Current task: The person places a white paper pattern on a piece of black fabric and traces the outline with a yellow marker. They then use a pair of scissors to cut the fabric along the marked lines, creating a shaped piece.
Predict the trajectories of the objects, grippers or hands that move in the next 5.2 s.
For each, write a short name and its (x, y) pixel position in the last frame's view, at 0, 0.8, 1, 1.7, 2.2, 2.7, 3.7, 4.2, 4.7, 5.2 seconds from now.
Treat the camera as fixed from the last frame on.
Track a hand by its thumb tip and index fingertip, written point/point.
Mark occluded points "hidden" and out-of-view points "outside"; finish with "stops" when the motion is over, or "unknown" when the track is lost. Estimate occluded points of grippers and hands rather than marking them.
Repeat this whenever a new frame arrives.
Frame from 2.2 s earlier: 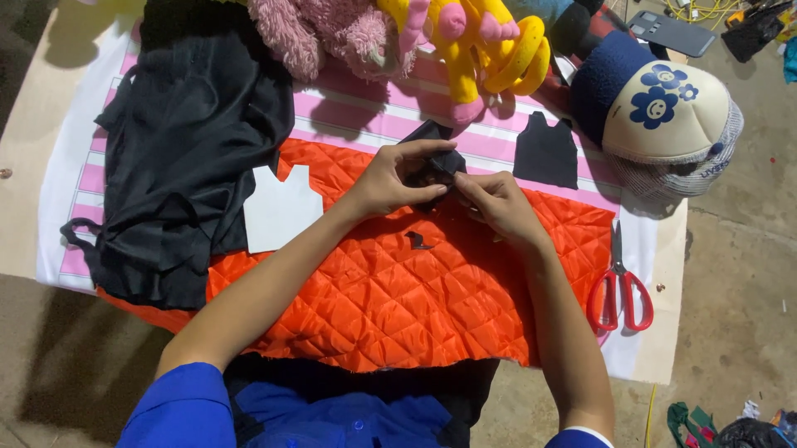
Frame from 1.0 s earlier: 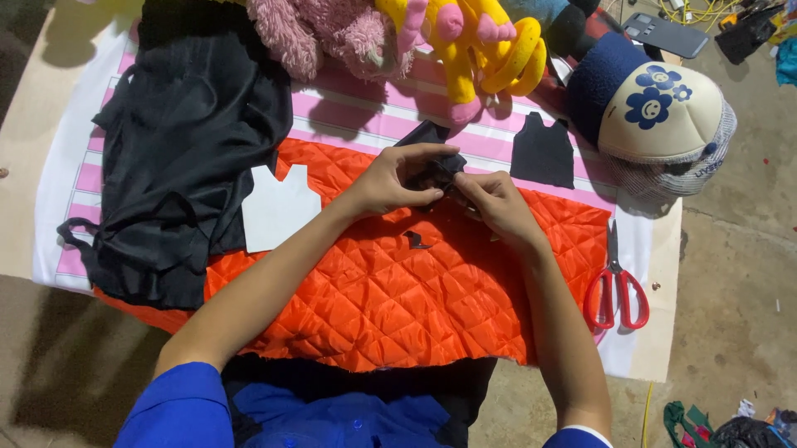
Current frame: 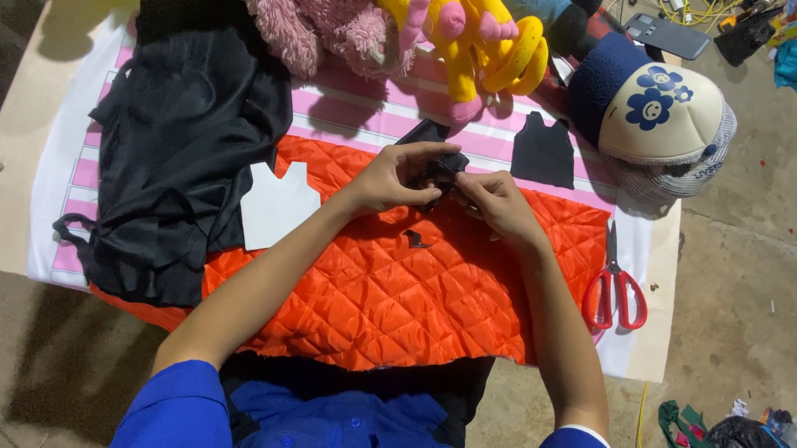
small thread snips: (461, 185) (460, 184) (459, 183) (465, 185) (472, 177) (484, 160) (485, 183) (485, 166) (504, 163) (497, 164)
left hand: (439, 195)/(459, 147) (438, 198)/(460, 148) (440, 197)/(462, 148) (432, 156)/(432, 133) (420, 172)/(422, 147) (426, 164)/(424, 104) (452, 174)/(451, 132) (445, 184)/(442, 144) (449, 179)/(452, 135) (450, 191)/(452, 159)
right hand: (460, 176)/(461, 209) (459, 178)/(464, 211) (459, 178)/(461, 210) (465, 170)/(460, 200) (453, 184)/(446, 175) (475, 168)/(471, 176) (459, 196)/(464, 187) (468, 171)/(467, 173) (472, 169)/(475, 168) (471, 169)/(473, 167)

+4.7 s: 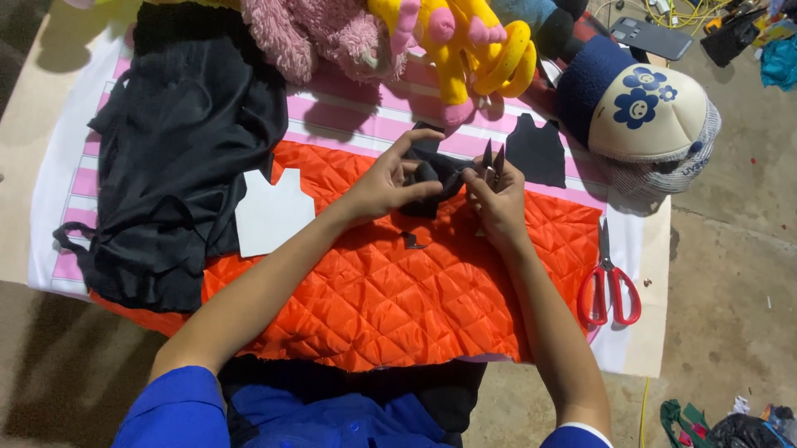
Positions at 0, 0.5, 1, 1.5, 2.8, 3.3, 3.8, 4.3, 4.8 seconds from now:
small black fabric piece: (435, 180) (432, 182) (428, 182) (410, 158) stops
small thread snips: (493, 167) (486, 168) (477, 167) (460, 176) stops
left hand: (439, 184)/(441, 140) (441, 195)/(441, 164) (439, 201)/(438, 177) (439, 166)/(426, 129) (433, 180)/(430, 132) stops
right hand: (462, 174)/(465, 172) (461, 174)/(463, 172) (457, 174)/(459, 173) (466, 157)/(454, 187) (448, 184)/(429, 183) (449, 182)/(429, 188) (448, 181)/(429, 175) (449, 179)/(430, 181) (445, 177)/(436, 201)

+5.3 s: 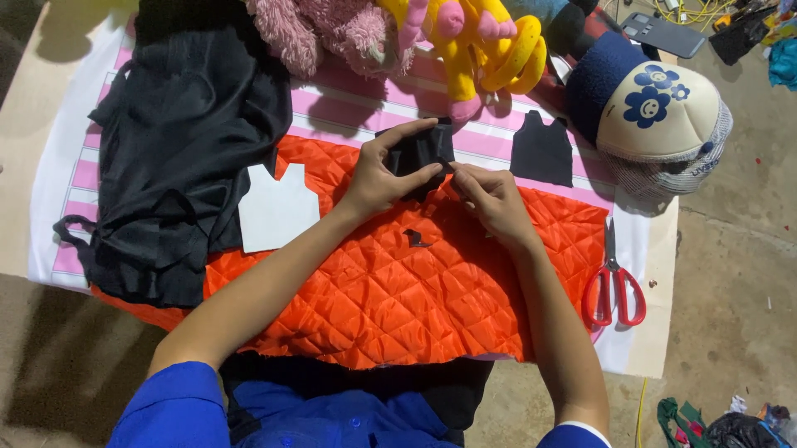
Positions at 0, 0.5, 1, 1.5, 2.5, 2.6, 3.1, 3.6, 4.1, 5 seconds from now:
small black fabric piece: (417, 157) (418, 155) (430, 165) (441, 183) (432, 181) (432, 181) (422, 167) (423, 169) (420, 171) (414, 157)
small thread snips: (462, 173) (461, 170) (475, 169) (497, 178) (473, 164) (474, 164) (472, 152) (466, 167) (475, 164) (453, 167)
left hand: (445, 170)/(438, 119) (433, 150)/(433, 114) (448, 185)/(447, 125) (446, 190)/(453, 125) (444, 181)/(448, 148) (439, 182)/(445, 166) (432, 161)/(440, 136) (439, 169)/(442, 133) (428, 162)/(442, 156) (434, 162)/(440, 136)
right hand: (457, 170)/(450, 197) (465, 162)/(460, 197) (455, 177)/(457, 180) (473, 183)/(474, 182) (460, 170)/(458, 164) (459, 171)/(457, 163) (472, 161)/(455, 154) (446, 180)/(448, 167) (448, 179)/(451, 169) (457, 168)/(457, 190)

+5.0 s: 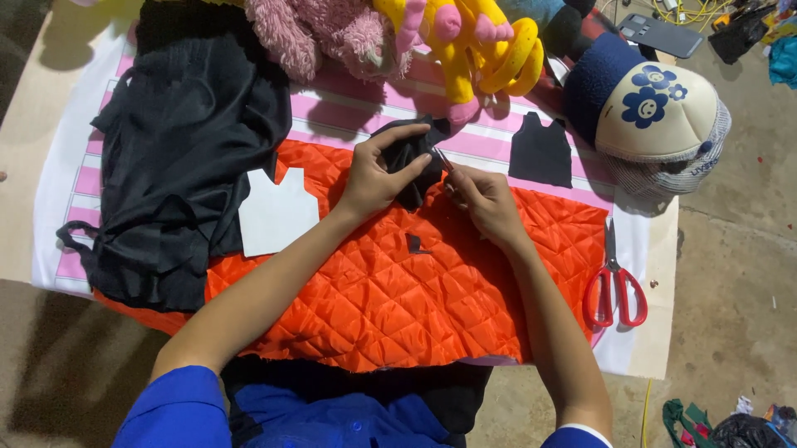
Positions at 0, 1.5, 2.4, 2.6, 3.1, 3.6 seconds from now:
left hand: (431, 165)/(436, 140) (431, 173)/(435, 138) (433, 169)/(433, 131) (433, 169)/(433, 132) (433, 168)/(433, 130) (423, 152)/(422, 123)
right hand: (453, 171)/(453, 193) (450, 177)/(433, 165) (449, 177)/(434, 165) (447, 177)/(433, 166) (450, 176)/(435, 167) (461, 169)/(439, 179)

